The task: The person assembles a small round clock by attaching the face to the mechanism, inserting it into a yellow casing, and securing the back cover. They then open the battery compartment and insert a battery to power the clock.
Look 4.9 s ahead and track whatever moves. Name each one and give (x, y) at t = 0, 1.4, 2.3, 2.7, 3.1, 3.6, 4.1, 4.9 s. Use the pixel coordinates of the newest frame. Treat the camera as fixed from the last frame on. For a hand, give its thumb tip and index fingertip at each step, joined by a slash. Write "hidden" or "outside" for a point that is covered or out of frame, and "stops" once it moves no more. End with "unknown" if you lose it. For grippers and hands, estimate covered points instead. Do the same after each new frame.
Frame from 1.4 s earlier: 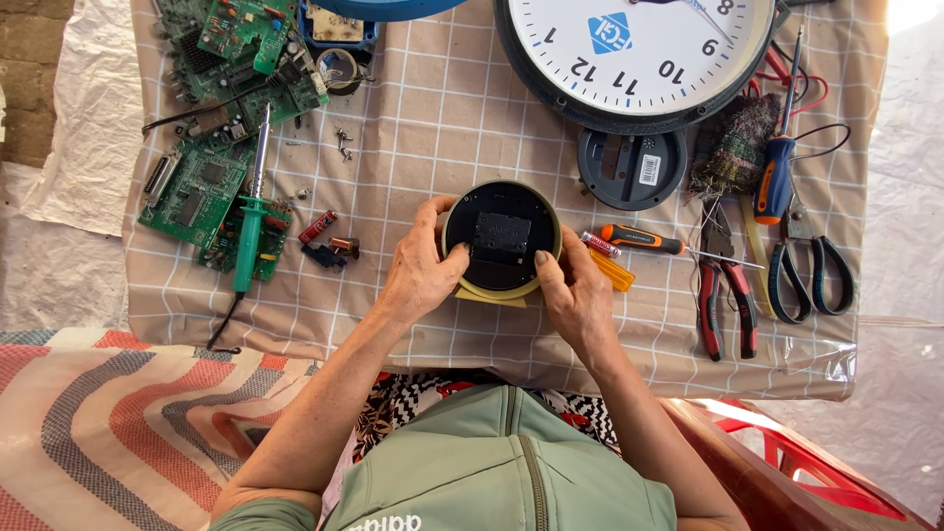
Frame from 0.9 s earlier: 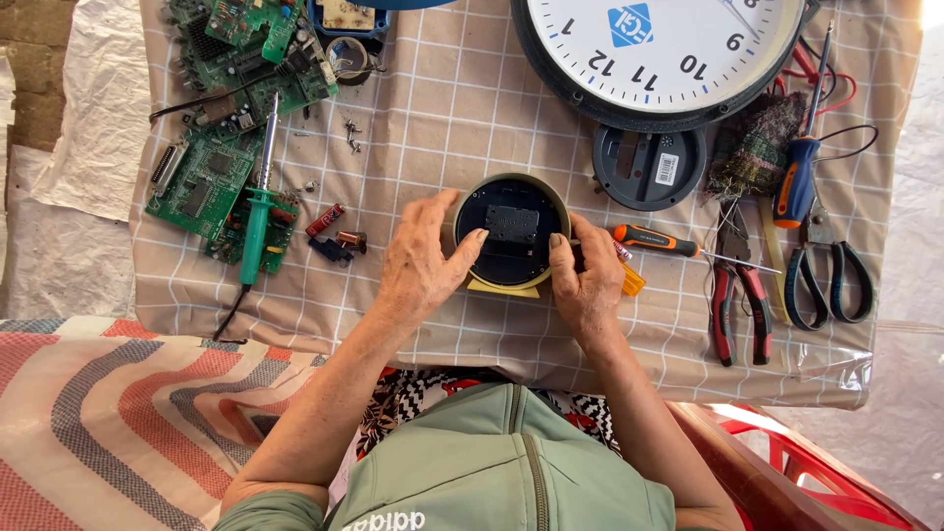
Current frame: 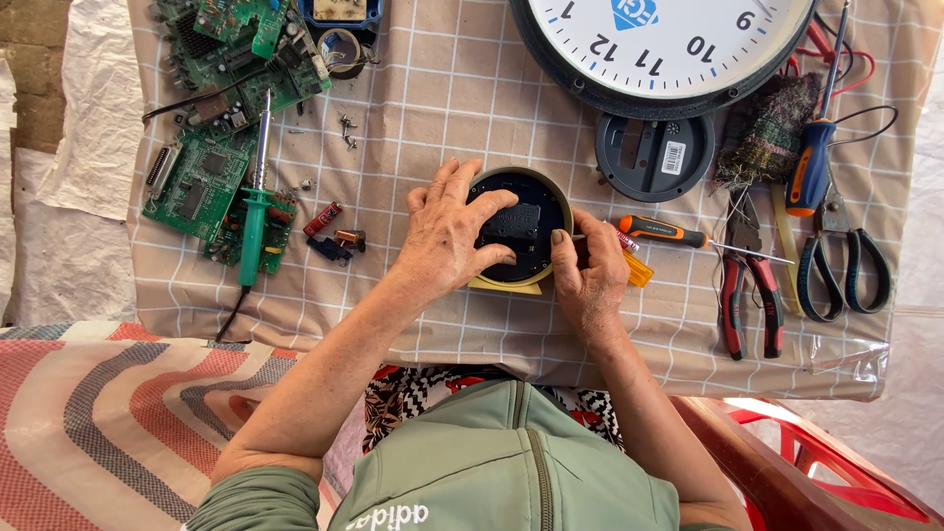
yellow round clock casing: (510, 230) (484, 227) stops
black round back cover with barcode: (653, 152) (653, 152) (670, 161) (672, 209) (553, 229) (538, 239) (531, 256) (559, 262)
black clock mechanism with dial: (513, 226) (491, 228) stops
left hand: (511, 259)/(511, 201) (452, 242)/(451, 237) (448, 240)/(450, 237) (446, 245)/(446, 236) (446, 243)/(449, 239) (420, 240)/(429, 227) (467, 264)/(463, 243) (520, 301)/(504, 292)
right hand: (556, 231)/(569, 210) (581, 240)/(592, 219) (709, 167)/(736, 145) (715, 234)/(722, 211) (597, 239)/(614, 210) (584, 251)/(601, 222) (582, 264)/(604, 240) (617, 261)/(645, 230)

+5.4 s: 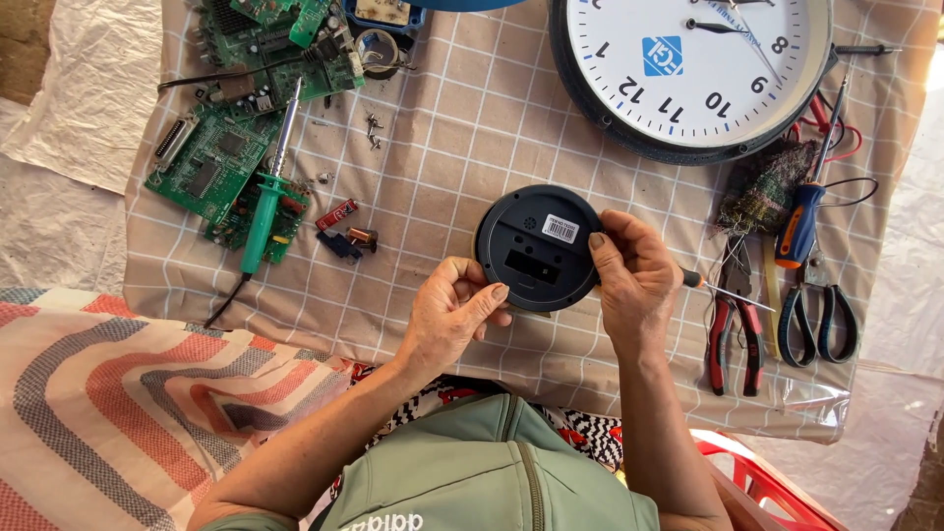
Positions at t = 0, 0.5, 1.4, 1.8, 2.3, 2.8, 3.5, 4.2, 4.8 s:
left hand: (504, 287)/(489, 280) (504, 296)/(491, 298) (485, 254)/(480, 230) (484, 254)/(484, 228) (482, 252)/(487, 220) (509, 211)/(509, 193) (520, 205)/(514, 196) (516, 206)/(510, 200) (557, 199)/(548, 206)
right hand: (591, 232)/(605, 214) (586, 229)/(597, 213) (586, 228)/(594, 213) (588, 227)/(596, 214) (590, 225)/(597, 215) (590, 228)/(598, 217) (580, 226)/(594, 214) (580, 228)/(594, 221) (572, 230)/(588, 221)

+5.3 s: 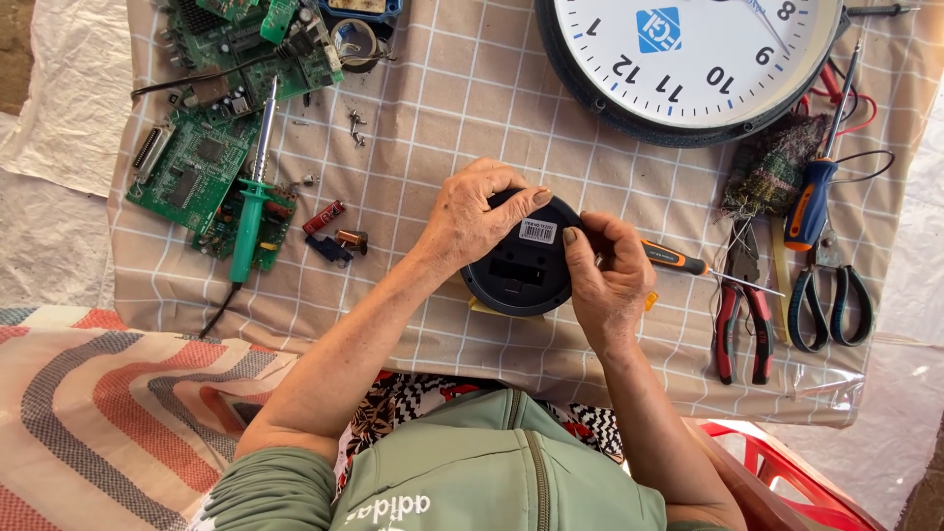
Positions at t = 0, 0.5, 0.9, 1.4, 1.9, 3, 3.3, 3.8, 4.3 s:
yellow round clock casing: (519, 258) (519, 258) (519, 258) (519, 258) (519, 258) (507, 266) (507, 263) (505, 266) (508, 279)
left hand: (545, 187)/(533, 196) (545, 189)/(531, 199) (547, 191)/(534, 201) (546, 195)/(531, 207) (547, 193)/(532, 204) (460, 216)/(485, 208) (476, 212)/(488, 203) (482, 210)/(483, 198) (487, 255)/(466, 223)
right hand: (570, 231)/(589, 219) (566, 229)/(586, 215) (564, 229)/(581, 215) (561, 229)/(579, 219) (559, 230)/(577, 222) (558, 229)/(572, 222) stops

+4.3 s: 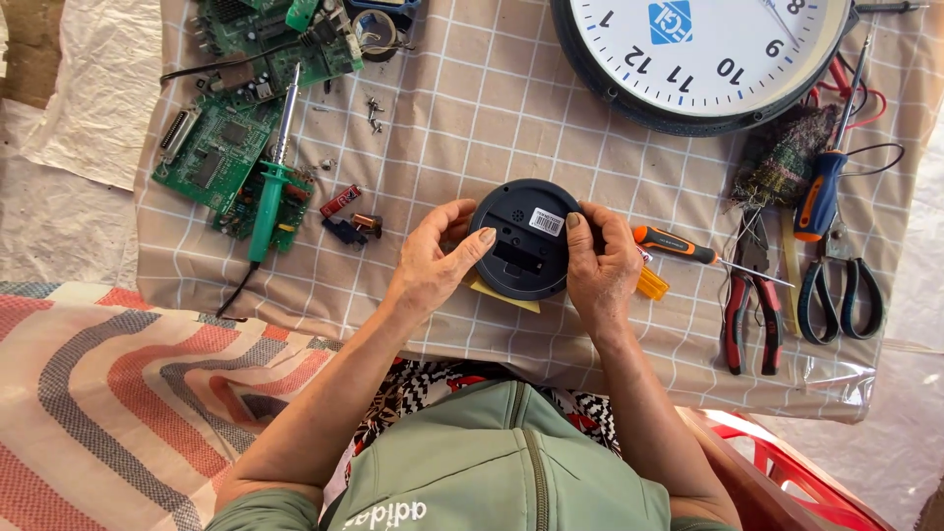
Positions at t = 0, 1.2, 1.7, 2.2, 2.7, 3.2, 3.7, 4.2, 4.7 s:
yellow round clock casing: (522, 245) (556, 107) (549, 115) (552, 105) stops
black round back cover with barcode: (525, 239) (553, 104) (552, 114) (556, 111) stops
left hand: (499, 234)/(479, 205) (519, 65)/(518, 76) (518, 76)/(520, 82) (524, 77)/(525, 65) (523, 80)/(527, 69) (549, 104)/(538, 63) (543, 99)/(528, 57) stops
right hand: (575, 213)/(580, 205) (587, 113)/(585, 95) (600, 127)/(592, 119) (571, 125)/(589, 97) (568, 128)/(591, 100) (582, 123)/(603, 100) (605, 131)/(630, 108) (575, 136)/(586, 112) (567, 143)/(590, 113)

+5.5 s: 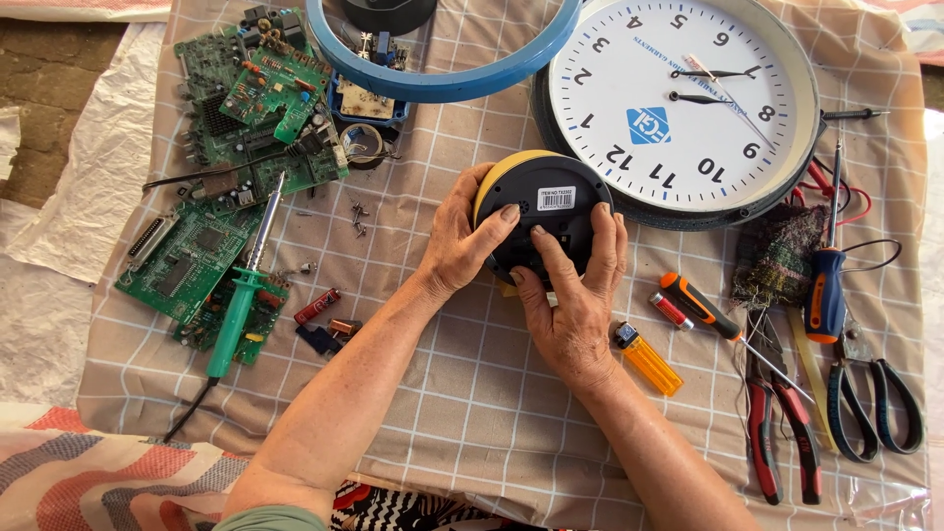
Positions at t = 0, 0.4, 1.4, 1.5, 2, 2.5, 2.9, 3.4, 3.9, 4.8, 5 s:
left hand: (520, 205)/(509, 168) (519, 206)/(507, 167) (514, 200)/(512, 166) (515, 201)/(512, 167) (495, 191)/(499, 165) (504, 208)/(505, 167) (525, 229)/(517, 165) (529, 231)/(521, 173) (522, 210)/(521, 172) stops
right hand: (519, 267)/(537, 229) (556, 258)/(598, 225) (565, 244)/(624, 191) (563, 246)/(622, 192) (527, 256)/(608, 181) (548, 254)/(616, 188) (550, 234)/(608, 185) (550, 234)/(601, 193) (592, 223)/(602, 198) (587, 229)/(601, 209) (585, 230)/(602, 205)

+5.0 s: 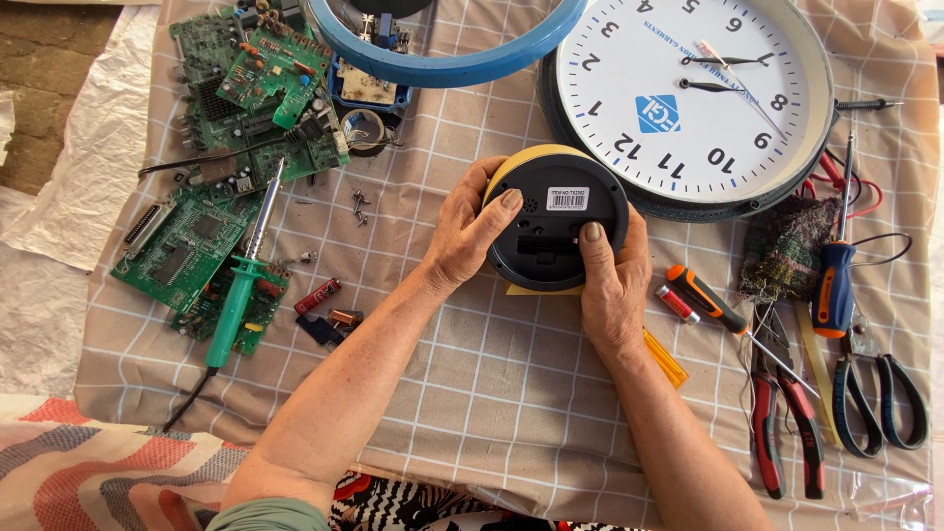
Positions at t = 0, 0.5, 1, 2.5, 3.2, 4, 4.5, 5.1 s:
yellow round clock casing: (553, 215) (553, 215) (562, 221) (579, 283) (525, 200) (510, 196) (513, 195) (517, 183)
black clock mechanism with dial: hidden hidden hidden (541, 289) (522, 226) (501, 223) (504, 222) hidden
left hand: (523, 191)/(523, 163) (522, 191)/(522, 162) (496, 182)/(529, 162) (549, 291)/(571, 195) (506, 195)/(479, 135) (415, 156)/(455, 138) (437, 155)/(465, 144) (479, 210)/(460, 109)
right hand: (591, 217)/(608, 192) (592, 217)/(611, 190) (618, 207)/(601, 199) (577, 228)/(562, 212) (635, 224)/(581, 220) (609, 216)/(575, 200) (575, 235)/(580, 188) (543, 260)/(559, 216)

